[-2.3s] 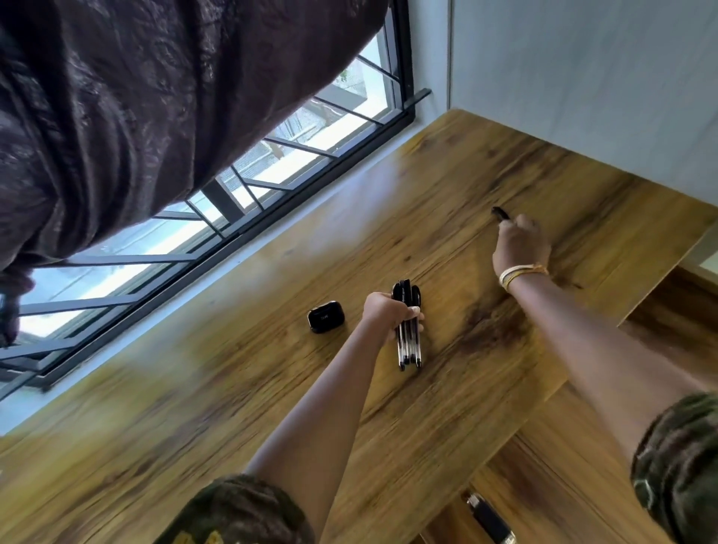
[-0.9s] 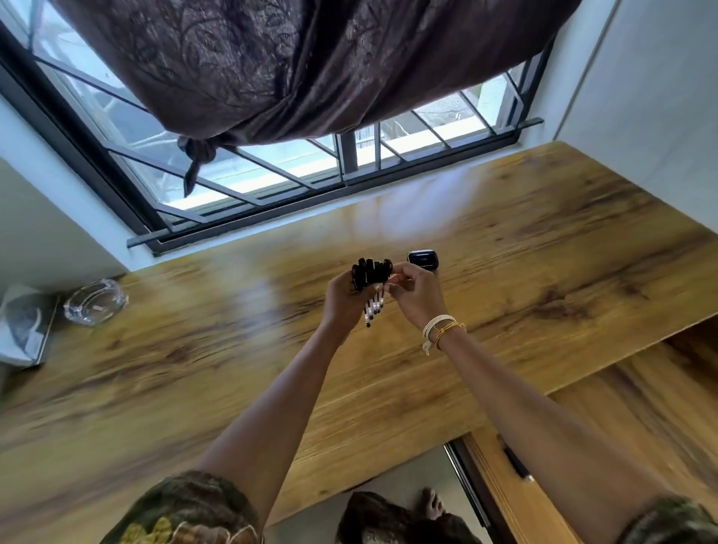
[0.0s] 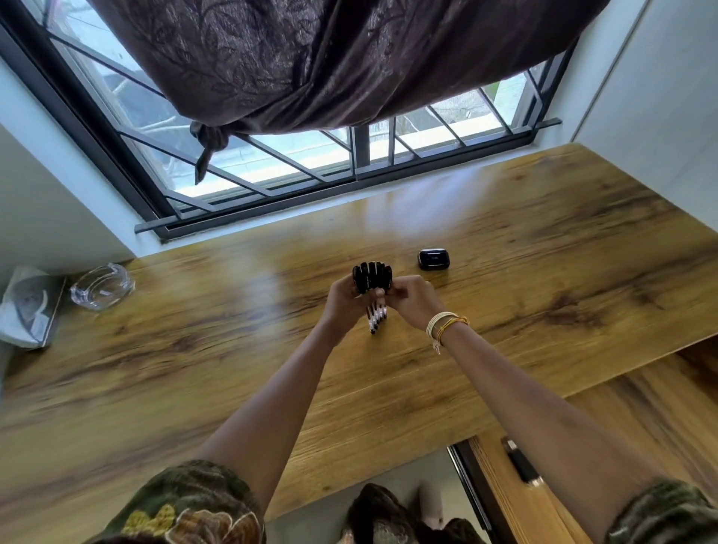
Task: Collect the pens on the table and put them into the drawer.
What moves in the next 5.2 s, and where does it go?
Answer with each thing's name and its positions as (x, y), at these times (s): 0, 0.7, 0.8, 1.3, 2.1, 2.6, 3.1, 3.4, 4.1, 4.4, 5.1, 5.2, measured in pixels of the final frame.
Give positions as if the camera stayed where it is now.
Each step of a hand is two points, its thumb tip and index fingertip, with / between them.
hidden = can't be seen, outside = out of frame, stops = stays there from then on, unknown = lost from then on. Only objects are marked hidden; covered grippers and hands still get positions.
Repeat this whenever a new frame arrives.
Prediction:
bunch of black-capped pens: (374, 295) (373, 293) (374, 292) (372, 296) (428, 406) (520, 512) (564, 516) (546, 520) (539, 524) stops
left hand: (381, 295)/(379, 281) (378, 299)/(378, 288) (378, 300)/(379, 290) (376, 300)/(378, 294) (469, 444)/(466, 436) outside outside outside outside outside outside outside
right hand: (379, 300)/(379, 302) (369, 310)/(376, 306) (369, 311)/(376, 307) (365, 314)/(367, 315) (458, 470)/(450, 462) outside outside outside outside outside (598, 541)/(608, 543) outside

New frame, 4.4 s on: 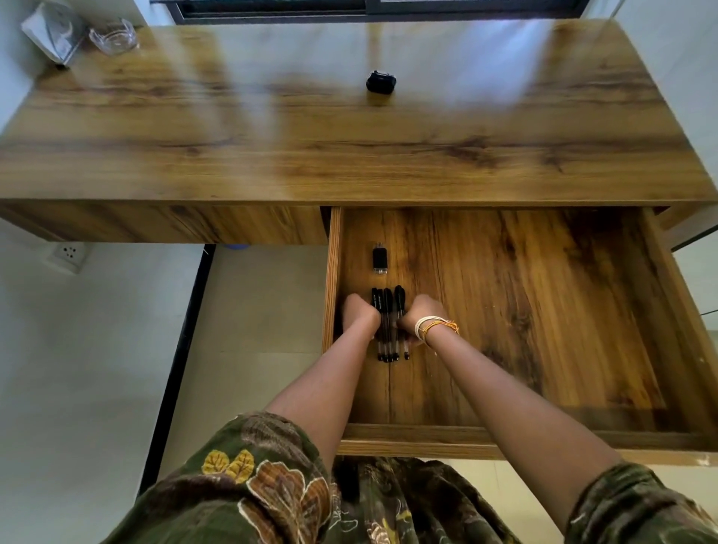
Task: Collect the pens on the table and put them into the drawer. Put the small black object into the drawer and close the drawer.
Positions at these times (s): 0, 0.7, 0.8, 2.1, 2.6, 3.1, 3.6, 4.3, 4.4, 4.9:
small black earbud case: (380, 83) (380, 83) (380, 83) (380, 83) (380, 83) (382, 80) (348, 122) (349, 259) (366, 272) (393, 356)
left hand: (366, 307)/(365, 306) (367, 311)/(363, 307) (369, 313)/(367, 310) (218, 156)/(214, 139) (289, 122)/(278, 99) (306, 123)/(295, 93) (293, 148)/(290, 120) (297, 243)/(292, 209) (308, 259)/(298, 227) (346, 361)/(319, 317)
right hand: (395, 322)/(403, 319) (404, 315)/(407, 315) (401, 316)/(408, 314) (262, 171)/(278, 163) (327, 116)/(340, 101) (366, 81)/(380, 80) (320, 111)/(345, 125) (345, 242)/(353, 250) (362, 267)/(366, 263) (394, 368)/(397, 357)

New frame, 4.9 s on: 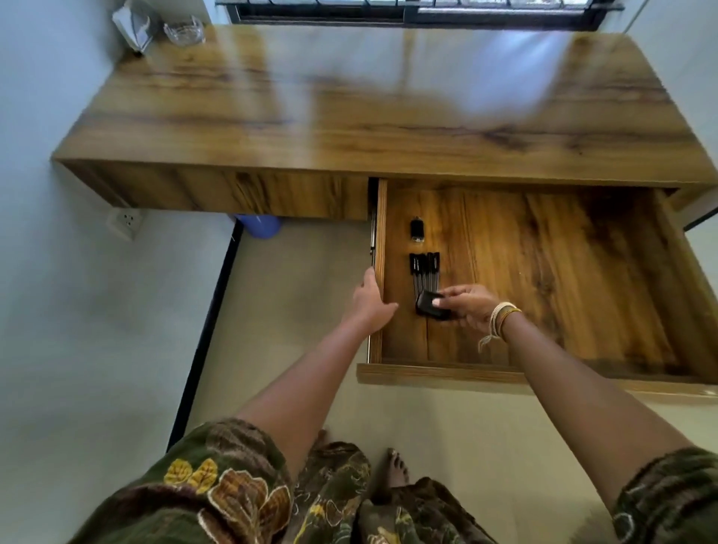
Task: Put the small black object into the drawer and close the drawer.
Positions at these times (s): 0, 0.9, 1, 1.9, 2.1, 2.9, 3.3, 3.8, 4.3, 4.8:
small black earbud case: (433, 305) (430, 337) (431, 338) (391, 262) (391, 262) (391, 262) (391, 262) hidden hidden hidden
wooden drawer: (535, 280) (535, 280) (535, 280) (535, 280) (525, 275) (507, 245) (504, 228) stops
left hand: (394, 305)/(369, 269) (387, 346)/(363, 311) (389, 348)/(363, 322) (424, 421)/(416, 414) (455, 379)/(433, 388) (454, 283)/(437, 289) (452, 221)/(437, 233) (452, 209)/(411, 184) (459, 208)/(466, 170) (456, 180)/(469, 155)
right hand: (436, 313)/(437, 306) (430, 343)/(450, 335) (437, 344)/(455, 335) (531, 400)/(512, 402) (592, 367)/(551, 375) (545, 281)/(526, 291) (533, 223)/(519, 236) (526, 204)/(548, 203) (502, 217)/(505, 181) (499, 196)/(498, 160)

